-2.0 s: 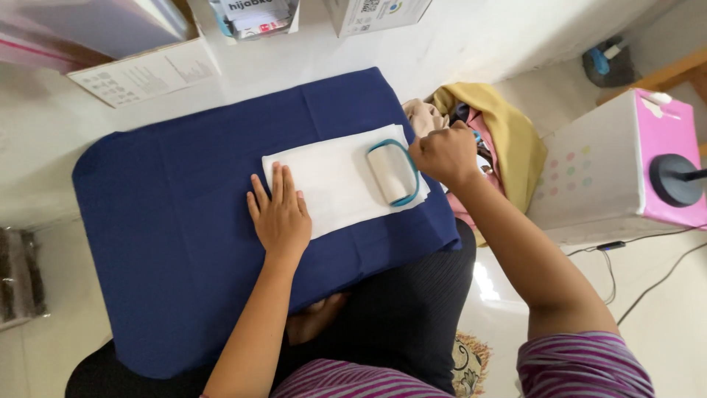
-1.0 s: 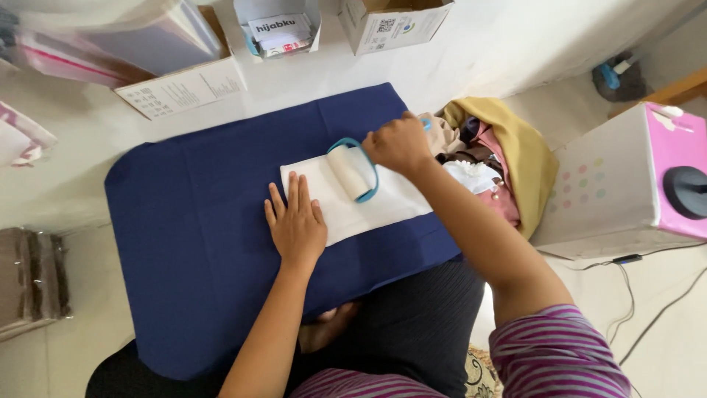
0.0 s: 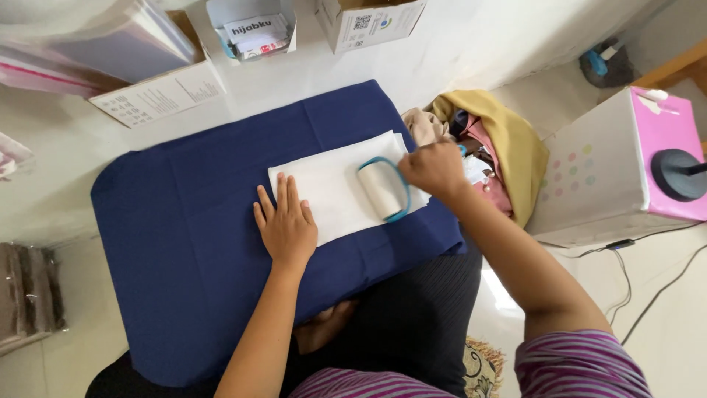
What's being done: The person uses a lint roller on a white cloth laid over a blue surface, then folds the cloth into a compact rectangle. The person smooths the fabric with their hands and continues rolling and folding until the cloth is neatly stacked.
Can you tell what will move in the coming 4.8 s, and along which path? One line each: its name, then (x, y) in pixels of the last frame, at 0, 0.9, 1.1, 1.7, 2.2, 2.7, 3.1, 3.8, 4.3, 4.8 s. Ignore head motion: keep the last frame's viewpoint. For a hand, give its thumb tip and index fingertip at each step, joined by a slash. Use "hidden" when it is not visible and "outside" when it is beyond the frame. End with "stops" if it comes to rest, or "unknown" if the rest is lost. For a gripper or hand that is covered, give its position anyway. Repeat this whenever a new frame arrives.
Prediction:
white folded cloth: (348, 188) (348, 188) (348, 188) (348, 188) (353, 193) (354, 187) (315, 192) (268, 231) (277, 259) (276, 260)
blue-handled lint roller: (401, 180) outside (410, 6) (407, 30) stops
left hand: (303, 203)/(289, 179) (305, 204)/(291, 180) (305, 205)/(291, 180) (304, 202)/(289, 177) (288, 177)/(274, 171) (293, 163)/(285, 156) (249, 187)/(247, 164) (201, 269)/(210, 260) (234, 371)/(242, 327) (250, 302)/(261, 286)
right hand: (406, 160)/(418, 168) (427, 4)/(434, 27) (396, 9)/(407, 30) (442, 120)/(432, 108) (307, 266)/(321, 201) (288, 261)/(328, 195) (309, 260)/(290, 225) (260, 318)/(247, 283) (312, 341)/(289, 324) (320, 325)/(291, 316)

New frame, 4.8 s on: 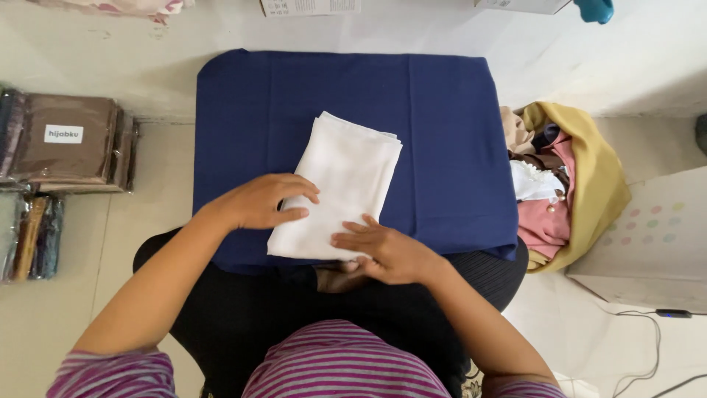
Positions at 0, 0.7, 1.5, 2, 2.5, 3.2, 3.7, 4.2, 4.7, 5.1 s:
white folded cloth: (337, 188) (354, 165) stops
blue-handled lint roller: (594, 9) (594, 9) (594, 9) (594, 9) (594, 9) (594, 9) outside (349, 128) (399, 140) (423, 137)
left hand: (306, 213)/(318, 204) (324, 150)/(315, 148) (321, 137)/(332, 133) (322, 138)/(324, 123) (351, 158)/(358, 130) (338, 127)/(342, 111) (297, 114)/(302, 106) (315, 131)/(323, 116) stops
right hand: (360, 257)/(335, 240) (381, 170)/(393, 161) (391, 156)/(399, 140) (394, 156)/(400, 143) (356, 166)/(377, 135) outside outside (371, 137)/(359, 122) (420, 148)/(403, 135) (444, 148)/(427, 132)

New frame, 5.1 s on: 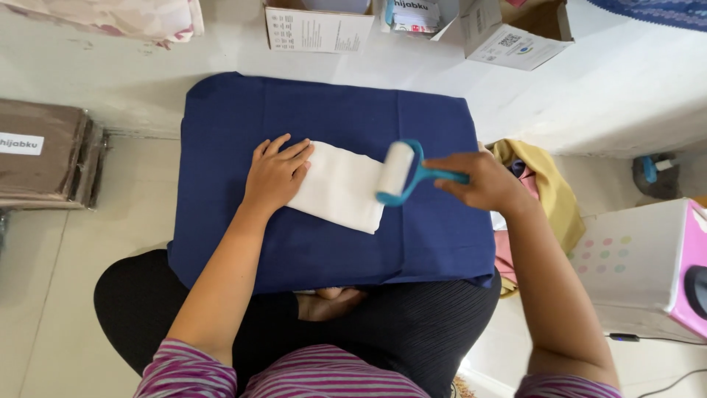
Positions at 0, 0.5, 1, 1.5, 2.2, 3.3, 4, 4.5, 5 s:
blue-handled lint roller: (416, 174) (351, 186) (409, 204) (445, 161) (442, 168) stops
left hand: (306, 163)/(314, 148) (305, 162)/(312, 149) (306, 164)/(316, 149) (306, 162)/(313, 142) (289, 217)/(299, 194) (312, 164)/(300, 147) (321, 221)/(320, 174) (309, 207)/(334, 196) (346, 185)/(348, 162)
right hand: (435, 185)/(420, 169) (371, 196)/(357, 183) (429, 213)/(415, 201) (444, 182)/(455, 162) (358, 236)/(361, 202) (382, 173)/(382, 170) (371, 213)/(376, 174) (386, 218)/(347, 195) (357, 188)/(355, 155)

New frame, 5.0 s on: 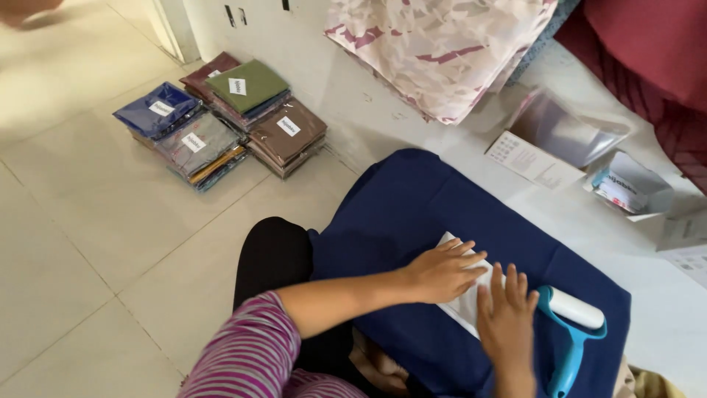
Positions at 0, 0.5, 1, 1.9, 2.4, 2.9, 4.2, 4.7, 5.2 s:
blue-handled lint roller: (576, 334) (576, 334) (574, 320) (485, 274) (541, 310) (477, 293) (544, 341) outside outside
left hand: (473, 284)/(485, 269) (461, 289)/(470, 264) (456, 291)/(470, 266) (444, 259)/(452, 239) (444, 262)/(451, 240) stops
right hand: (479, 293)/(494, 267) (469, 297)/(502, 283) (546, 316)/(576, 313) (481, 260)/(482, 243) (541, 298)/(538, 278) (479, 279)/(474, 257) (557, 331)/(557, 306) outside outside

